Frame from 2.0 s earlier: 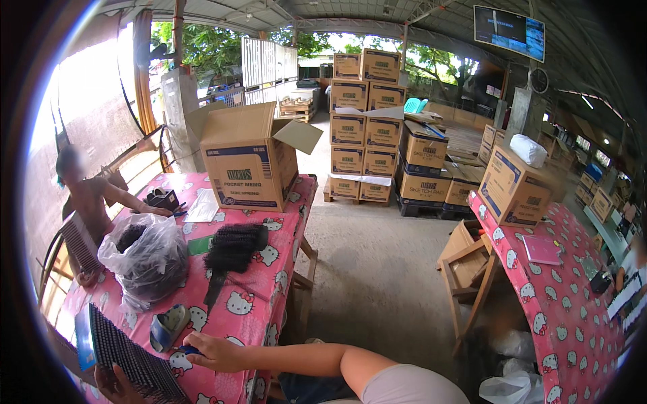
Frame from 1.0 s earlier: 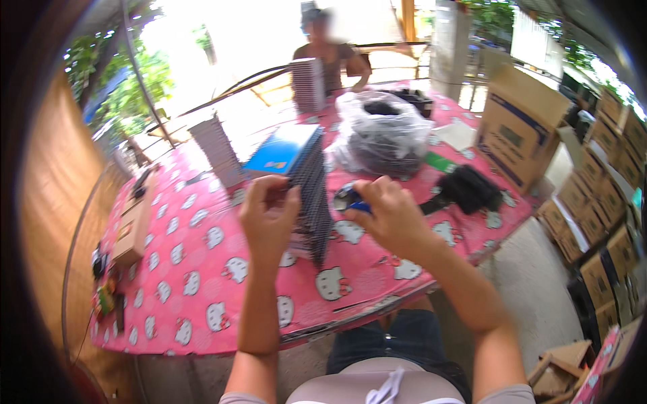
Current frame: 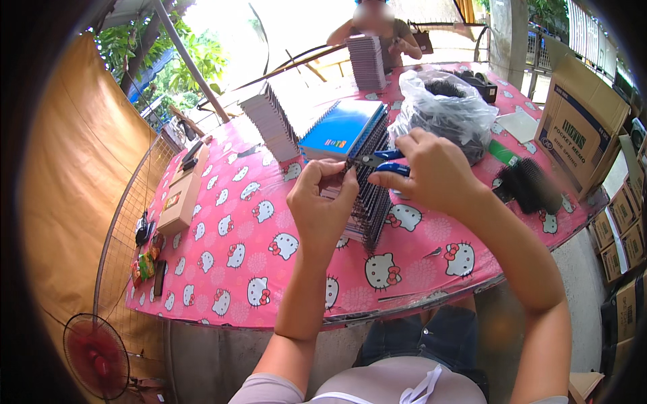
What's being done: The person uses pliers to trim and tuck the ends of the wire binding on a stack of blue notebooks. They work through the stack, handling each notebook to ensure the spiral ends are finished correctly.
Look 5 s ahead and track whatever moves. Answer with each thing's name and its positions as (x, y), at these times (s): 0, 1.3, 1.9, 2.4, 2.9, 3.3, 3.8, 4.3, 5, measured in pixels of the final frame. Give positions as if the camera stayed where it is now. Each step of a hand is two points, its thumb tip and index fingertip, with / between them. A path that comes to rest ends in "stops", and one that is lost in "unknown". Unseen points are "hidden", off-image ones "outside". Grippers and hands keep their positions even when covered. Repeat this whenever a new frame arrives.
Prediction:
blue-handled cutting pliers: (384, 163) (386, 168) (386, 173) (386, 181) (393, 185) (387, 188) (388, 192) (390, 199) (389, 203)
bunch of black spiral wire clippings: hidden hidden hidden (328, 186) (325, 190) (332, 193) (332, 202) (331, 208) (339, 211)
left hand: (350, 172)/(341, 167) (342, 171)/(334, 171) (349, 175)/(333, 168) (343, 177)/(330, 169) (345, 181)/(328, 175) (349, 187)/(332, 177) (352, 189)/(338, 182) (352, 194)/(340, 189) (361, 202)/(345, 194)
right hand: (375, 180)/(405, 154) (372, 182)/(407, 161) (374, 188)/(407, 163) (372, 194)/(413, 186) (380, 199)/(414, 182) (373, 202)/(408, 193) (376, 207)/(412, 197) stops

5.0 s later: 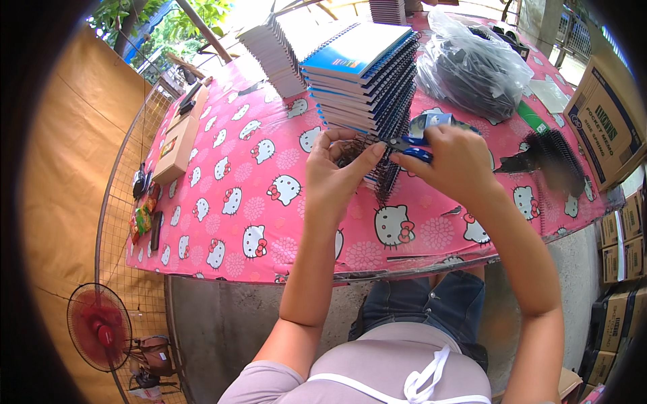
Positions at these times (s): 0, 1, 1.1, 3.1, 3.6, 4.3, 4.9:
blue-handled cutting pliers: (409, 148) (415, 166) (417, 167) (406, 170) (409, 178) (406, 178) (407, 187)
bunch of black spiral wire clippings: (349, 153) (338, 160) (338, 163) (356, 174) (349, 176) (353, 183) (349, 188)
left hand: (376, 144)/(356, 133) (364, 155)/(344, 147) (358, 156)/(339, 149) (379, 171)/(350, 156) (370, 173)/(343, 161) (376, 183)/(345, 169) (372, 185)/(348, 173)
right hand: (396, 157)/(432, 143) (402, 177)/(433, 163) (403, 176)/(434, 158) (398, 185)/(427, 173) (400, 187)/(429, 183) (397, 185)/(420, 166) (397, 196)/(422, 187)

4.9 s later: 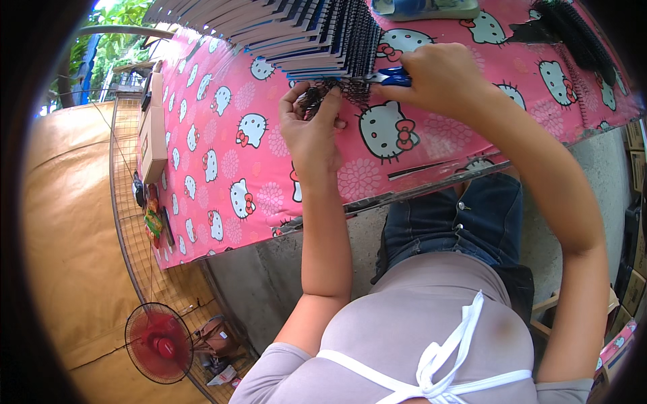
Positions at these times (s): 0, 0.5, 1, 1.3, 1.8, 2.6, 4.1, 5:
blue-handled cutting pliers: (392, 77) (401, 79) (403, 74) (398, 81) (403, 83) (394, 79) (499, 14) (504, 19)
bunch of black spiral wire clippings: (313, 100) (310, 109) (335, 109) (335, 104) (331, 108) (343, 102) hidden hidden
left hand: (339, 87)/(309, 83) (339, 94)/(307, 95) (362, 107)/(327, 94) (366, 101)/(312, 90) (354, 98)/(326, 94) (361, 99)/(332, 94) (449, 89)/(443, 84) unknown
right hand: (381, 92)/(414, 72) (390, 91)/(422, 71) (394, 85)/(418, 57) (397, 98)/(421, 75) (400, 95)/(425, 72) (397, 91)/(412, 58) outside (526, 7)/(484, 0)

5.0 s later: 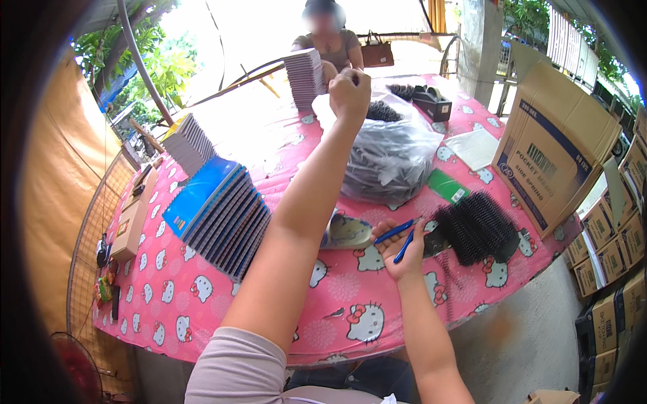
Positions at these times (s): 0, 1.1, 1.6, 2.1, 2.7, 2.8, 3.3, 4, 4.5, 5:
blue-handled cutting pliers: (400, 236) (287, 268) (258, 252) (255, 256) (267, 253) (263, 267) (262, 271) (274, 272) (287, 276) (334, 303)
left hand: (363, 75)/(358, 78) (240, 218)/(247, 209) (249, 223)/(239, 218) (247, 227)/(235, 221) (245, 228)/(238, 229) (244, 239)/(237, 232) (248, 239)/(230, 231) (250, 240)/(240, 233) (218, 186)/(226, 176) unknown
right hand: (424, 219)/(389, 220) (272, 277)/(280, 251) (238, 265)/(251, 236) (241, 262)/(251, 238) (258, 270)/(267, 252) (259, 268)/(257, 267) (259, 271)/(257, 270) (259, 282)/(268, 256) (281, 294)/(295, 269) outside/(424, 400)

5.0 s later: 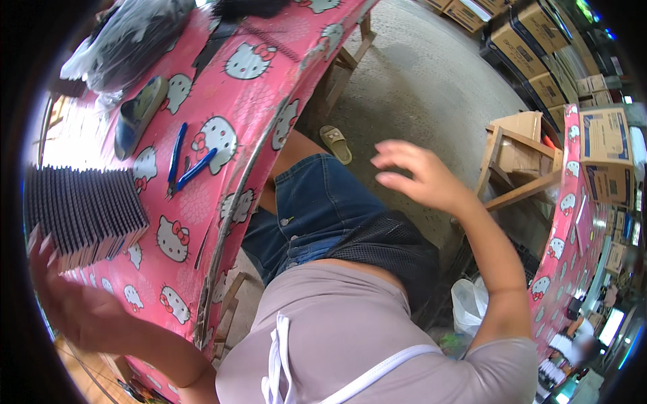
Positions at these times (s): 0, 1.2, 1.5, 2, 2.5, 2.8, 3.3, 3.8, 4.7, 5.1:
right hand: (380, 183)/(376, 166) (450, 264)/(426, 263) (432, 278)/(424, 272) (418, 258)/(423, 245) (416, 236)/(405, 232) (419, 234)/(408, 230) (423, 251)/(404, 226) (418, 257)/(402, 227) stops

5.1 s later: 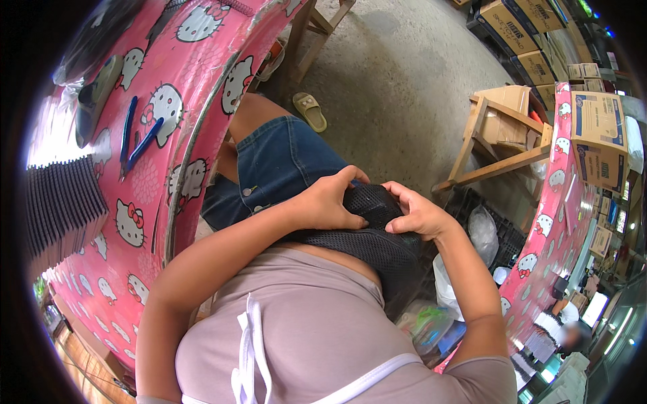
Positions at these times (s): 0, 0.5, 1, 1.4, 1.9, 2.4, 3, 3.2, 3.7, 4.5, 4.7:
blue-handled cutting pliers: (133, 144) (133, 144) (133, 144) (140, 144) (48, 221) (49, 221) (50, 216) (54, 220) (60, 213) (64, 217) (55, 212)
right hand: (389, 228)/(371, 194) (391, 227)/(374, 192) (202, 154)/(179, 119) (148, 158)/(128, 140) (60, 228)/(40, 207) (61, 227)/(39, 211) (52, 232)/(51, 213) (53, 229)/(59, 213) (52, 220)/(62, 204) (51, 221)/(72, 216) (59, 226)/(52, 199)

